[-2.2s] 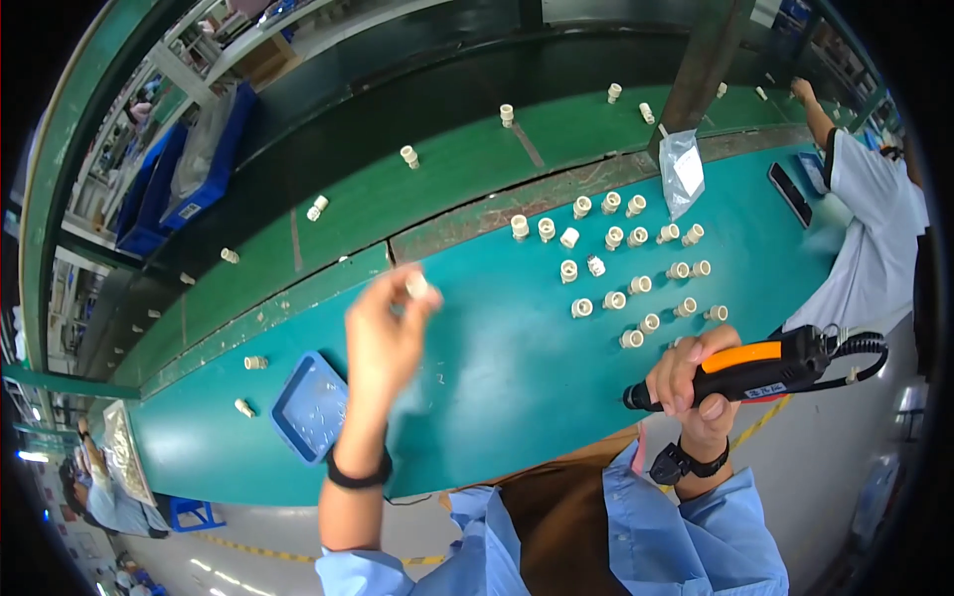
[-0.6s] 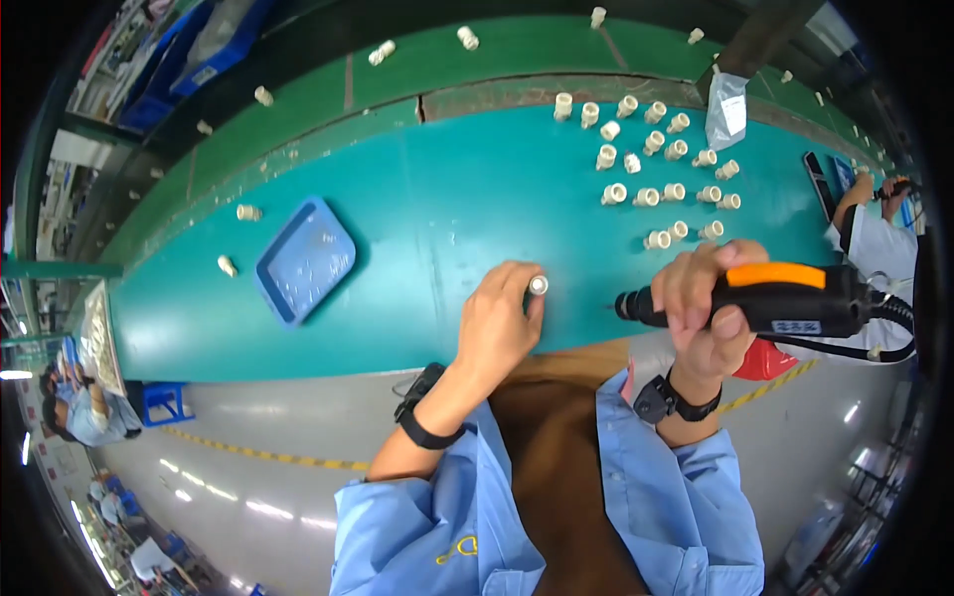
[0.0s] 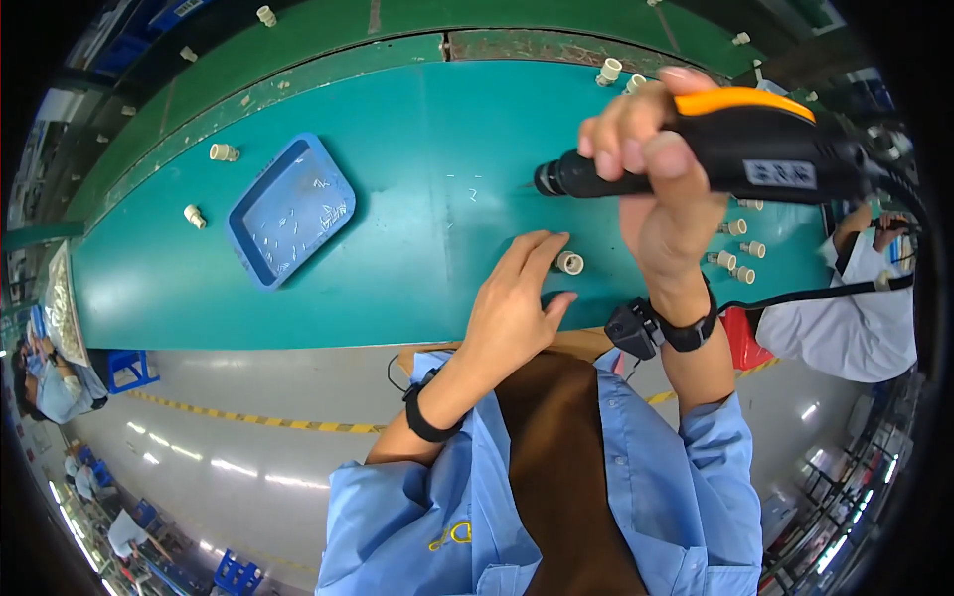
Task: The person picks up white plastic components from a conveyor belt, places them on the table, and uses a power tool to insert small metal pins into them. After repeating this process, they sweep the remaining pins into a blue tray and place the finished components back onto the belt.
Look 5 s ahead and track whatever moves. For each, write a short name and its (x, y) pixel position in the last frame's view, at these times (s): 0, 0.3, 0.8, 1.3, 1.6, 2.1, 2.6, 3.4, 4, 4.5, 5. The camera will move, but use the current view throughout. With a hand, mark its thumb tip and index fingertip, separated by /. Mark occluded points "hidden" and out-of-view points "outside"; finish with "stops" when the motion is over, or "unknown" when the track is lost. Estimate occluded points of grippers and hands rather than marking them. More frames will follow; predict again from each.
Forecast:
black and orange electric screwdriver: (715, 149) (639, 103) (630, 114) (686, 144) (725, 161) (755, 182) (787, 251) (780, 270) (790, 313) (761, 292) (740, 288)
small metal pin: (473, 195) (473, 195) (473, 195) (487, 191) (505, 195) (517, 211) (531, 228) (559, 246) hidden hidden hidden
left hand: (561, 287)/(560, 243) (525, 289)/(514, 245) (501, 260)/(492, 232) (487, 204)/(478, 188) (490, 207)/(485, 199) (480, 210)/(471, 214) (508, 235)/(512, 225) (538, 248)/(542, 239) (550, 276)/(545, 274) (564, 273)/(553, 278) (564, 273)/(554, 278)
right hand: (670, 156)/(660, 66) (553, 124)/(556, 51) (552, 139)/(551, 64) (635, 158)/(626, 67) (691, 177)/(677, 80) (728, 196)/(716, 101) (804, 294)/(802, 164) (792, 370)/(810, 239) (760, 343)/(772, 212) (700, 300)/(719, 186) (696, 295)/(717, 207)

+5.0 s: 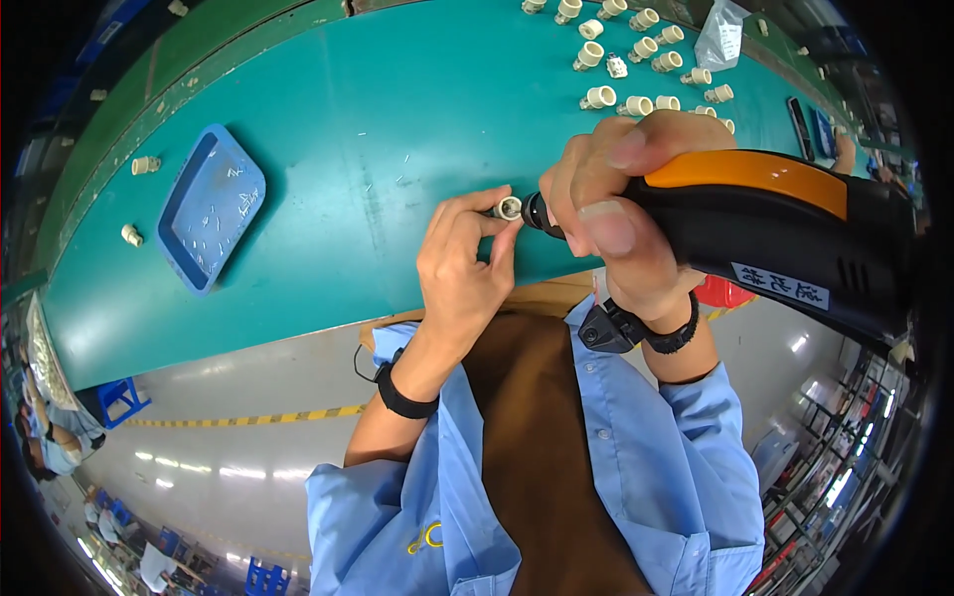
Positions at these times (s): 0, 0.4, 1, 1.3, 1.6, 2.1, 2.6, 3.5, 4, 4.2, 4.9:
black and orange electric screwdriver: (723, 221) (794, 284) (813, 249) hidden hidden hidden (793, 305) (764, 239) (742, 235) (734, 248) (715, 234)
left hand: (509, 224)/(495, 232) (510, 220)/(497, 225) (456, 208)/(464, 204) (434, 178)/(476, 203) (443, 178)/(483, 204) unknown
right hand: (659, 235)/(673, 107) (697, 256)/(730, 157) (848, 337)/(865, 203) unknown

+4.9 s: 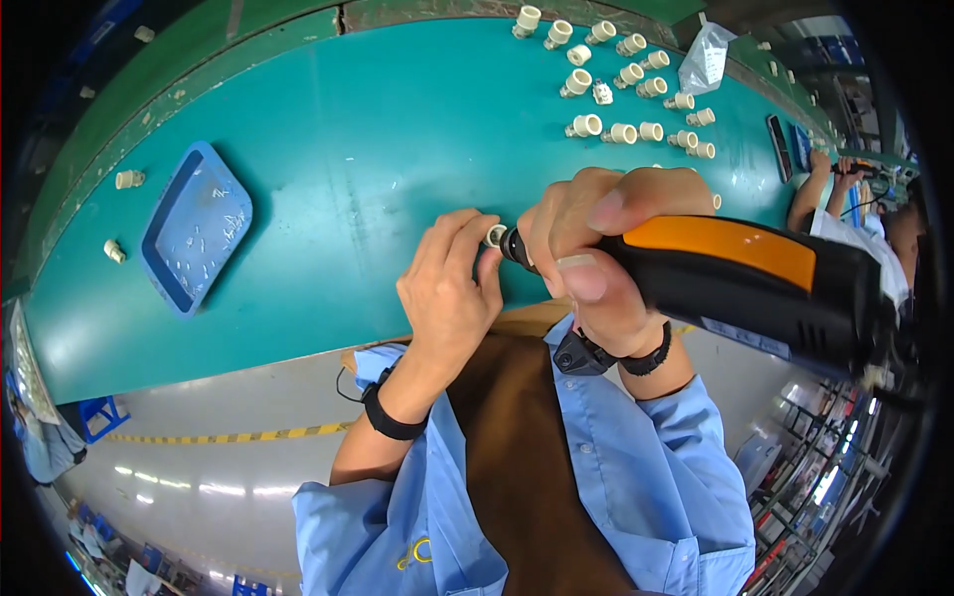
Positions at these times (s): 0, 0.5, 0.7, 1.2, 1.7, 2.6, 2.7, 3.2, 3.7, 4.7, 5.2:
black and orange electric screwdriver: (701, 273) (872, 345) (845, 301) (834, 276) (829, 284) (842, 336) (831, 335) (814, 292) (702, 174) (552, 135) (721, 203)
white plastic socket: (496, 235) (482, 231) outside outside outside outside outside outside hidden hidden hidden
white plastic socket: hidden outside outside outside outside (493, 247) (492, 224) (500, 224) stops
left hand: (492, 250)/(490, 225) (480, 240)/(473, 210) outside outside outside (489, 255)/(483, 226) (490, 236)/(482, 215) (497, 232)/(491, 215) (450, 273)/(423, 235) (379, 232)/(352, 206) (448, 236)/(438, 208)
right hand: (551, 307)/(586, 219) (872, 395)/(892, 317) (834, 336)/(836, 277) (826, 297)/(814, 264) (816, 323)/(827, 280) (814, 385)/(823, 299) (808, 376)/(814, 278) (802, 317)/(814, 195) (701, 216)/(687, 47) (461, 174)/(466, 67) (785, 285)/(771, 116)

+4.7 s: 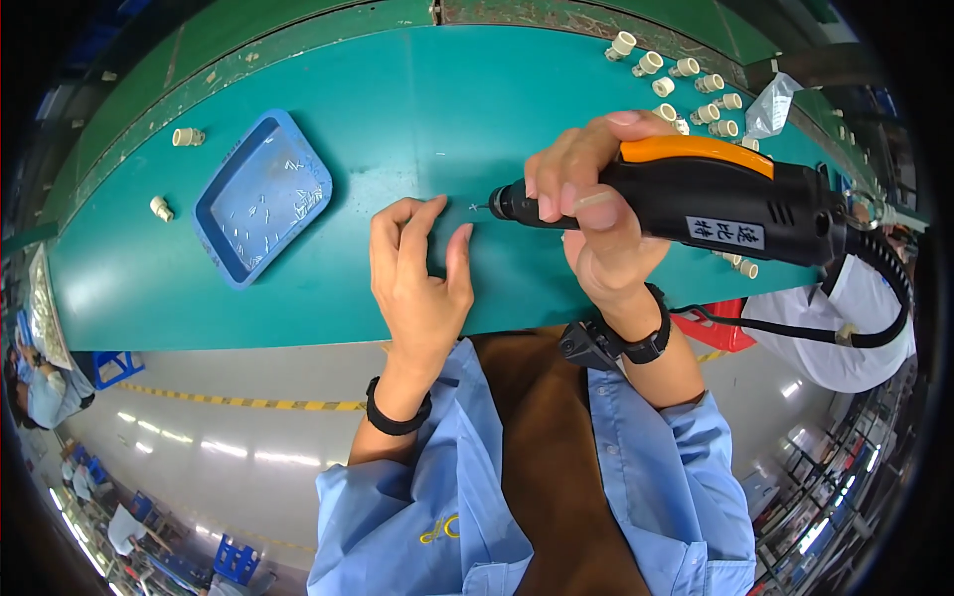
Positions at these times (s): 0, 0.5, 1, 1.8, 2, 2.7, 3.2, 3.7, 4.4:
black and orange electric screwdriver: (678, 197) (791, 283) (825, 349) (827, 344) (816, 321) (789, 276) (823, 322) (835, 360) (814, 378)
left hand: (459, 231)/(439, 203) (532, 247)/(525, 219) (570, 260)/(568, 252) (573, 264)/(560, 262) (582, 248)/(567, 252) (573, 249)/(556, 261) (573, 247)/(559, 254) (569, 261)/(564, 255) (572, 272)/(571, 268)
right hand: (594, 212)/(611, 111) (822, 352)/(843, 228) (835, 443)/(884, 341) (816, 411)/(852, 278) (782, 350)/(819, 216) (690, 265)/(737, 181) (765, 302)/(813, 244) (807, 384)/(830, 275) (753, 405)/(805, 308)

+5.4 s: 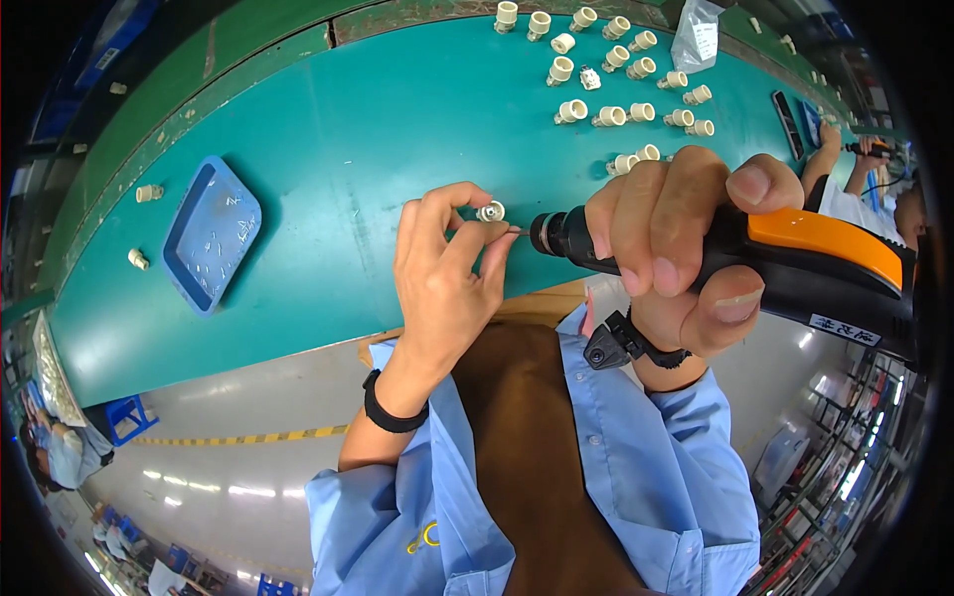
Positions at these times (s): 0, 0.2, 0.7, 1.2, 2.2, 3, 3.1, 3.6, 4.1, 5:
black and orange electric screwdriver: (753, 261) (754, 269) (707, 222) (674, 227) (844, 286) (836, 270) (838, 278) (831, 273) (854, 308) (841, 349)
white plastic socket: (490, 212) (491, 210) (492, 218) (494, 216) outside outside stops
white plastic socket: hidden hidden hidden hidden outside outside outside outside (705, 8) (735, 93)
left hand: (502, 237)/(498, 226) (508, 238)/(501, 222) (499, 230)/(491, 205) (494, 230)/(490, 203) outside outside outside outside (706, 8)/(709, 7) (713, 121)/(720, 114)
right hand: (750, 331)/(746, 160) (749, 341)/(751, 162) (623, 270)/(651, 125) (537, 239)/(581, 144) (831, 309)/(824, 252) (824, 303)/(819, 253) (822, 313)/(826, 263) (830, 319)/(840, 269) (846, 361)/(859, 308) (831, 379)/(834, 333)

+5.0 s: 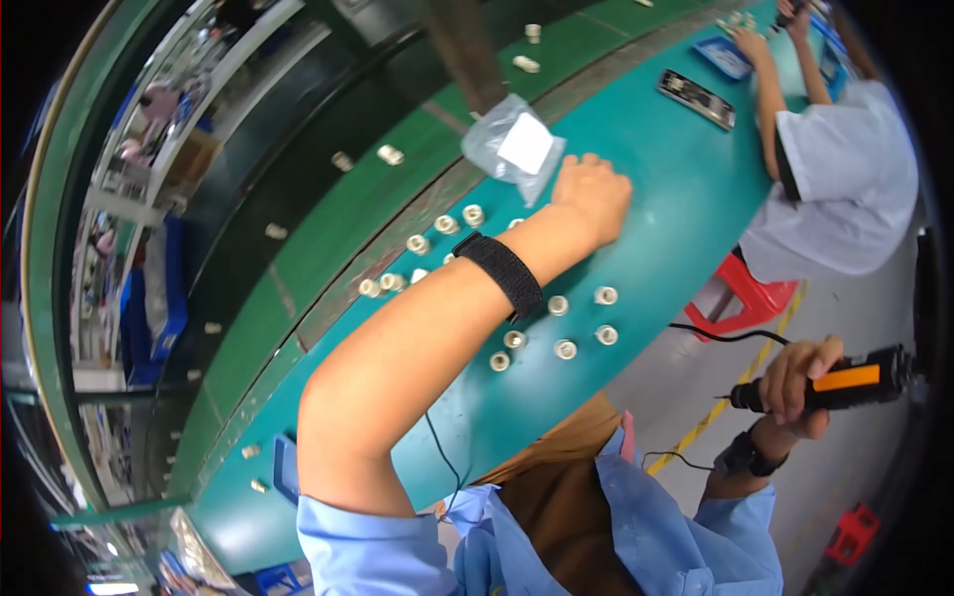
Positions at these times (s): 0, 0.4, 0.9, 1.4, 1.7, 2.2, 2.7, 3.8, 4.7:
black and orange electric screwdriver: (832, 384) (820, 370) (794, 359) (823, 400) (836, 420) (833, 419) (819, 422) (791, 408) (788, 467)
white plastic socket: (571, 189) (609, 212) stops
white plastic socket: (276, 231) (276, 231) (276, 231) (276, 231) (276, 231) (276, 231) (276, 231) (326, 185) hidden
left hand: (593, 215)/(599, 195) (361, 184)/(348, 160) (367, 153)/(363, 143) (631, 242)/(636, 231) (631, 253)/(633, 252) (639, 257)/(641, 248) (522, 245)/(503, 218) (324, 182)/(325, 178) (653, 310)/(661, 306)
right hand: (823, 437)/(817, 369) (805, 429)/(805, 364) (782, 427)/(774, 355) (804, 466)/(811, 390) (808, 484)/(819, 412) (812, 472)/(819, 406) (798, 463)/(807, 398) (750, 468)/(754, 402) (745, 518)/(756, 442)

